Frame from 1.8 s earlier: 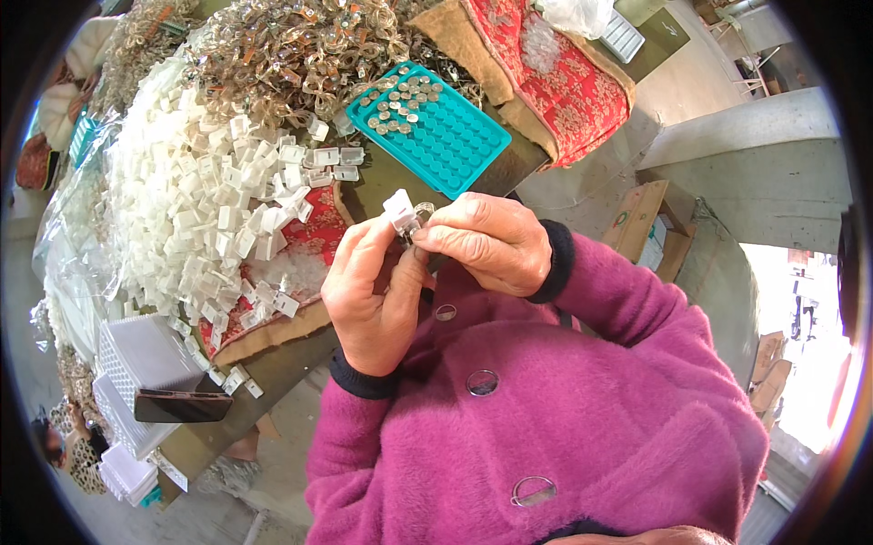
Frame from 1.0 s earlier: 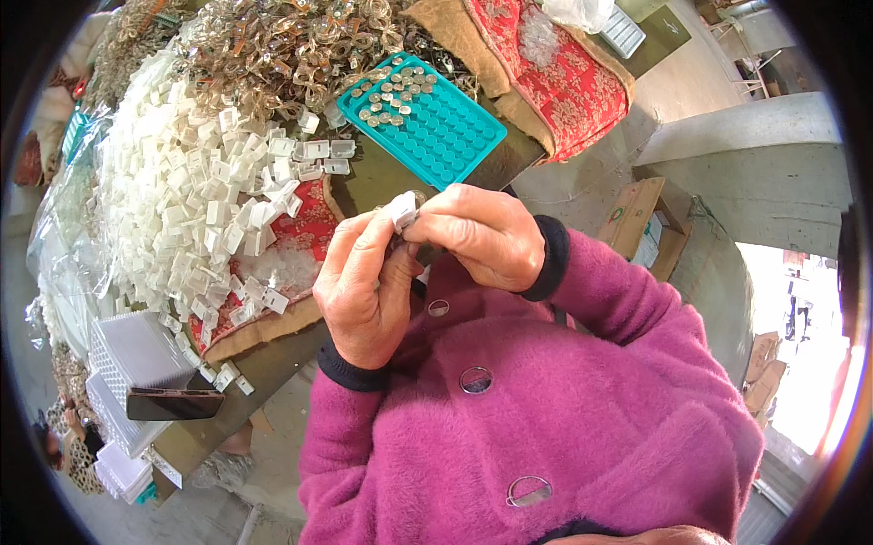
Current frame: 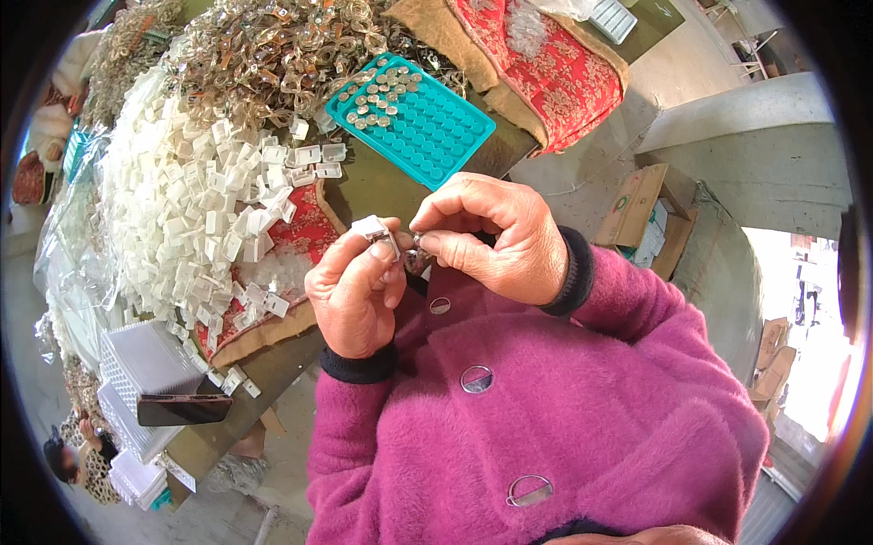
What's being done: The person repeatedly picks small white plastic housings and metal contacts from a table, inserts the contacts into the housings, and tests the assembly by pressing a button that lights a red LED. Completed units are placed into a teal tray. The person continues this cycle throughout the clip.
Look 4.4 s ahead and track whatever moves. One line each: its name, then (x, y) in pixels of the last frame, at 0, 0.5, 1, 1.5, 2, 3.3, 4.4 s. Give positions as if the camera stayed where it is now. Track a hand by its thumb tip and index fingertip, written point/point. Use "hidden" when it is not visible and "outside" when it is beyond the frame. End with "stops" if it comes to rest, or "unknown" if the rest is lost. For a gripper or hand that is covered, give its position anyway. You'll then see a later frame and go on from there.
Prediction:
white hinged plastic housing: (375, 232) (380, 213) (390, 213) (407, 219) (404, 215) (385, 222) (377, 256)
clear chain-shaped LED piece with metal contacts: (416, 256) (418, 249) (422, 248) hidden hidden (435, 242) (432, 258)
left hand: (375, 245)/(388, 221) (379, 234)/(393, 209) (400, 248)/(400, 210) (417, 257)/(420, 227) (413, 247)/(418, 220) (394, 246)/(399, 215) (406, 269)/(403, 245)
right hand: (432, 240)/(424, 227) (436, 232)/(427, 221) (440, 243)/(426, 226) (448, 244)/(426, 227) (441, 243)/(420, 227) (452, 231)/(438, 211) (433, 223)/(422, 212)

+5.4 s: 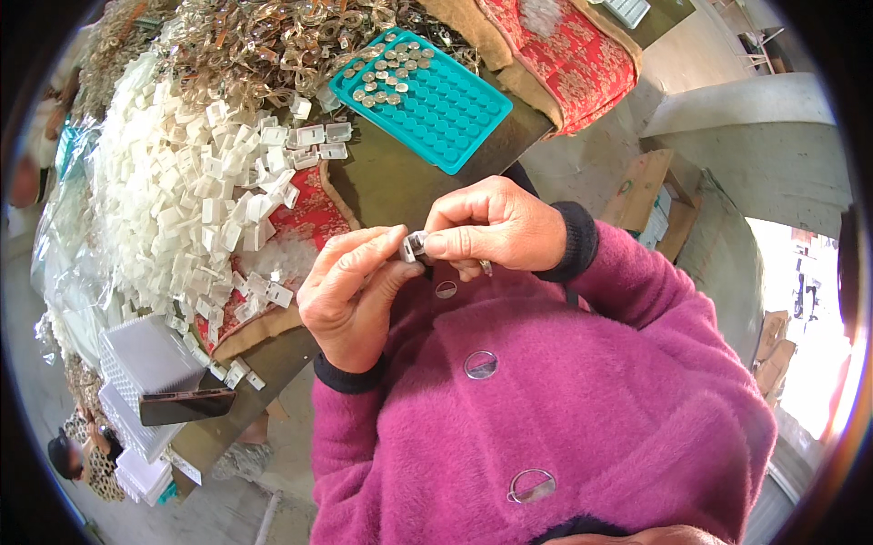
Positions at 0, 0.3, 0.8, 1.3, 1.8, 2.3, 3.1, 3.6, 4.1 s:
white hinged plastic housing: (412, 247) (414, 254) (351, 326) (335, 303) (332, 263) (319, 282) (325, 287) (324, 271) (321, 275)
clear chain-shaped LED piece with metal contacts: (480, 263) (442, 290) (389, 329) (374, 311) (365, 306) (346, 330) (349, 335) (348, 328) (342, 326)
left hand: (414, 262)/(398, 233) (427, 266)/(405, 239) (361, 340)/(335, 325) (341, 313)/(306, 298) (328, 270)/(308, 234) (311, 287)/(293, 258) (313, 294)/(298, 273) (309, 278)/(295, 235) (311, 280)/(293, 248)
right hand: (426, 243)/(433, 263) (421, 257)/(437, 273) (345, 263)/(335, 254) (334, 240)/(327, 235) (336, 237)/(332, 233) (331, 238)/(339, 229) (323, 240)/(307, 228) (315, 232)/(290, 229) (318, 275)/(303, 245)

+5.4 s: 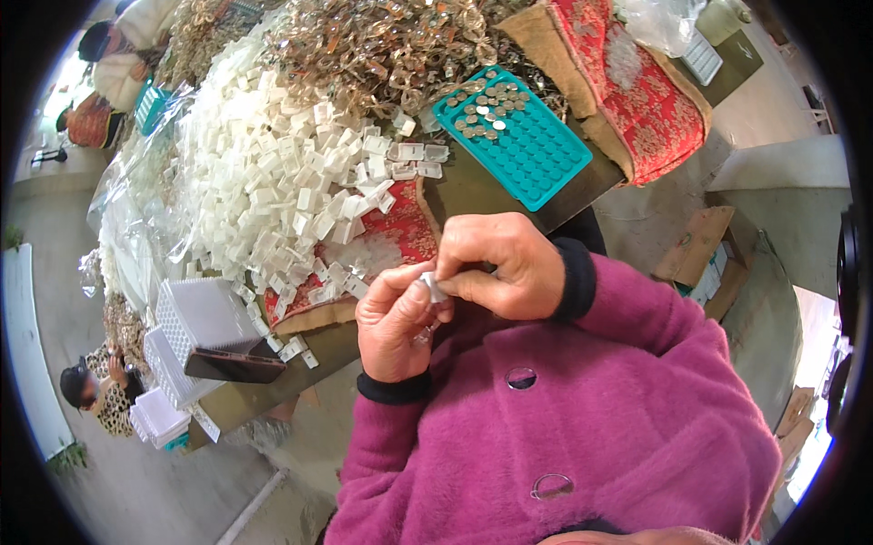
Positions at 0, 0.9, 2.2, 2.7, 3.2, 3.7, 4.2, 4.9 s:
clear chain-shaped LED piece with metal contacts: hidden hidden (427, 226) (438, 254) (433, 276) (466, 275) (485, 301) (453, 301)
left hand: (414, 286)/(424, 265) (295, 151)/(286, 133) (418, 234)/(419, 228) (428, 260)/(429, 244) (414, 266)/(409, 256) (432, 273)/(420, 242) (448, 300)/(432, 281) (375, 305)/(347, 280)
right hand: (451, 281)/(450, 279) (443, 266)/(439, 256) (433, 204)/(409, 205) (439, 270)/(430, 256) (446, 271)/(442, 252) (454, 262)/(453, 253) (464, 279)/(460, 275) (435, 291)/(420, 276)

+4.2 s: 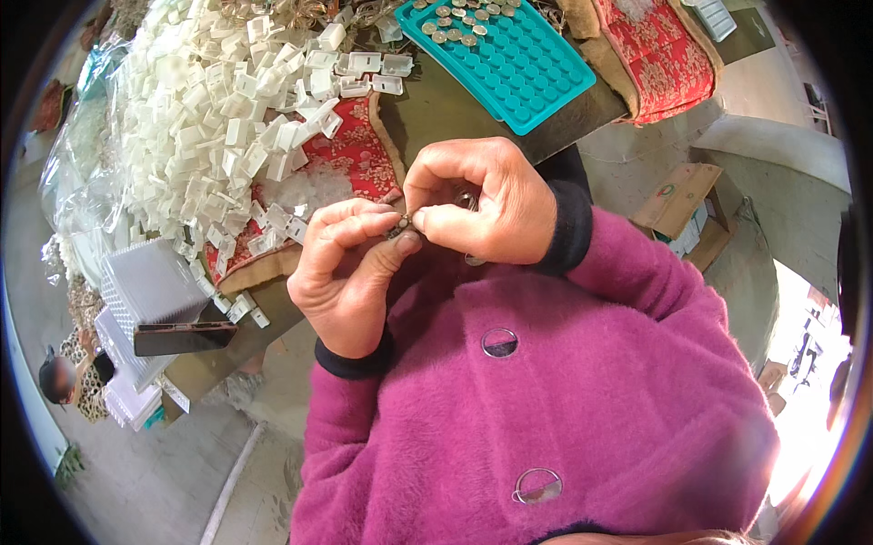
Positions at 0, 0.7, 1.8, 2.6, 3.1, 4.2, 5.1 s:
clear chain-shaped LED piece with metal contacts: (457, 245) (417, 246) (392, 172) (400, 197) (417, 202) (446, 203) (508, 172)
white hinged plastic housing: hidden hidden (357, 172) (363, 196) (382, 187) (375, 182) (431, 197)
left hand: (411, 244)/(389, 220) (324, 252)/(286, 225) (329, 194)/(326, 170) (400, 207)/(373, 170) (386, 194)/(384, 165) (396, 193)/(385, 150) (434, 200)/(417, 163)
right hand: (430, 218)/(425, 213) (394, 233)/(374, 216) (411, 173)/(405, 156) (422, 197)/(413, 176) (437, 194)/(433, 179) (438, 193)/(430, 172) (461, 181)/(472, 162)

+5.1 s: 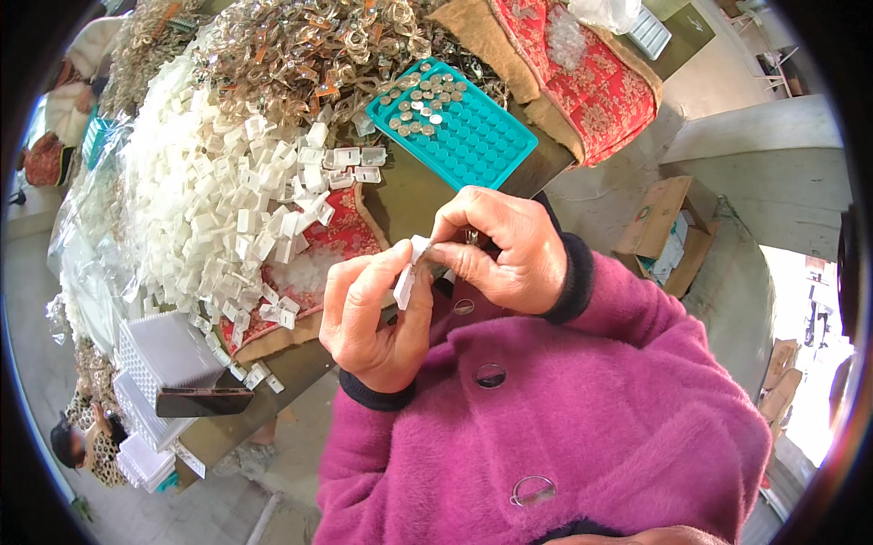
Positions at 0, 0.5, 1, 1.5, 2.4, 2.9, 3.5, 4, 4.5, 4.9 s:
clear chain-shaped LED piece with metal contacts: (471, 238) (492, 253) (437, 220) (423, 189) (432, 198) (427, 202) (439, 225) (440, 249) (442, 274) (454, 307)
white hinged plastic housing: (412, 268) (415, 224) (370, 205) (384, 193) (412, 181) (392, 178) (390, 187) (403, 227) (378, 255) (389, 263)
left hand: (416, 270)/(398, 243) (409, 236)/(418, 202) (373, 211)/(384, 187) (397, 194)/(396, 167) (432, 215)/(413, 178) (396, 200)/(403, 171) (406, 215)/(403, 180) (424, 256)/(410, 229) (407, 272)/(400, 243) (389, 281)/(371, 230)
right hand: (435, 252)/(441, 236) (447, 215)/(457, 232) (471, 143)/(468, 108) (447, 150)/(435, 129) (443, 178)/(436, 169) (435, 150)/(429, 132) (432, 202)/(434, 204) (422, 231)/(444, 245) (423, 242)/(415, 230) (407, 267)/(413, 286)

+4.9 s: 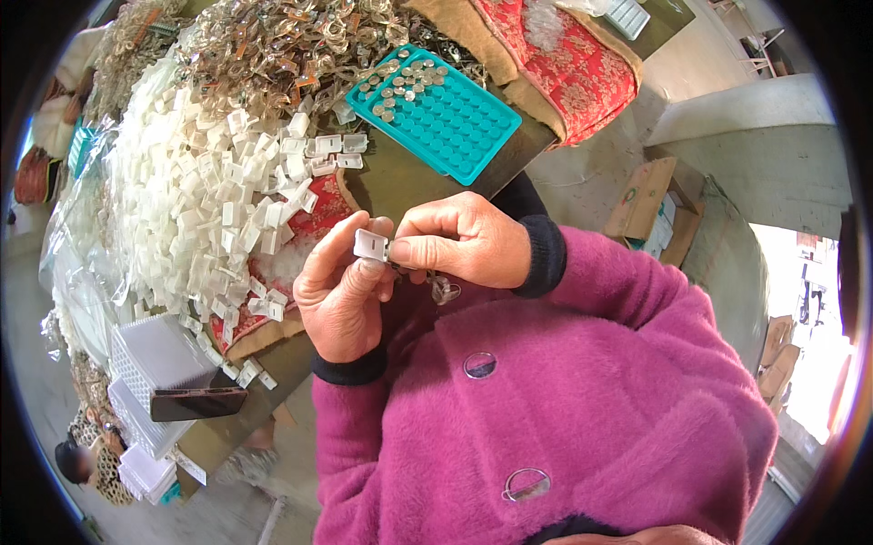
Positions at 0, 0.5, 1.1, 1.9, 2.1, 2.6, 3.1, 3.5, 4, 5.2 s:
clear chain-shaped LED piece with metal contacts: (442, 287) (449, 278) (410, 316) (381, 289) (352, 313) (354, 306) (369, 302) (361, 304) (296, 296) hidden
white hinged plastic housing: (374, 247) (389, 248) (367, 299) (343, 266) (348, 262) (356, 253) (368, 247) (365, 252) (251, 267) hidden
left hand: (375, 265)/(354, 215) (390, 264)/(374, 231) (373, 302)/(350, 279) (338, 284)/(311, 257) (335, 274)/(326, 246) (342, 257)/(340, 231) (363, 253)/(361, 231) (344, 250)/(354, 227) (238, 277)/(232, 243) (240, 298)/(229, 293)
right hand: (392, 248)/(400, 268) (399, 243)/(406, 260) (376, 280)/(380, 278) (362, 252)/(350, 241) (363, 252)/(357, 242) (381, 244)/(373, 237) (396, 242)/(383, 233) (379, 246)/(375, 234) (368, 238)/(359, 229) (364, 241)/(356, 227)

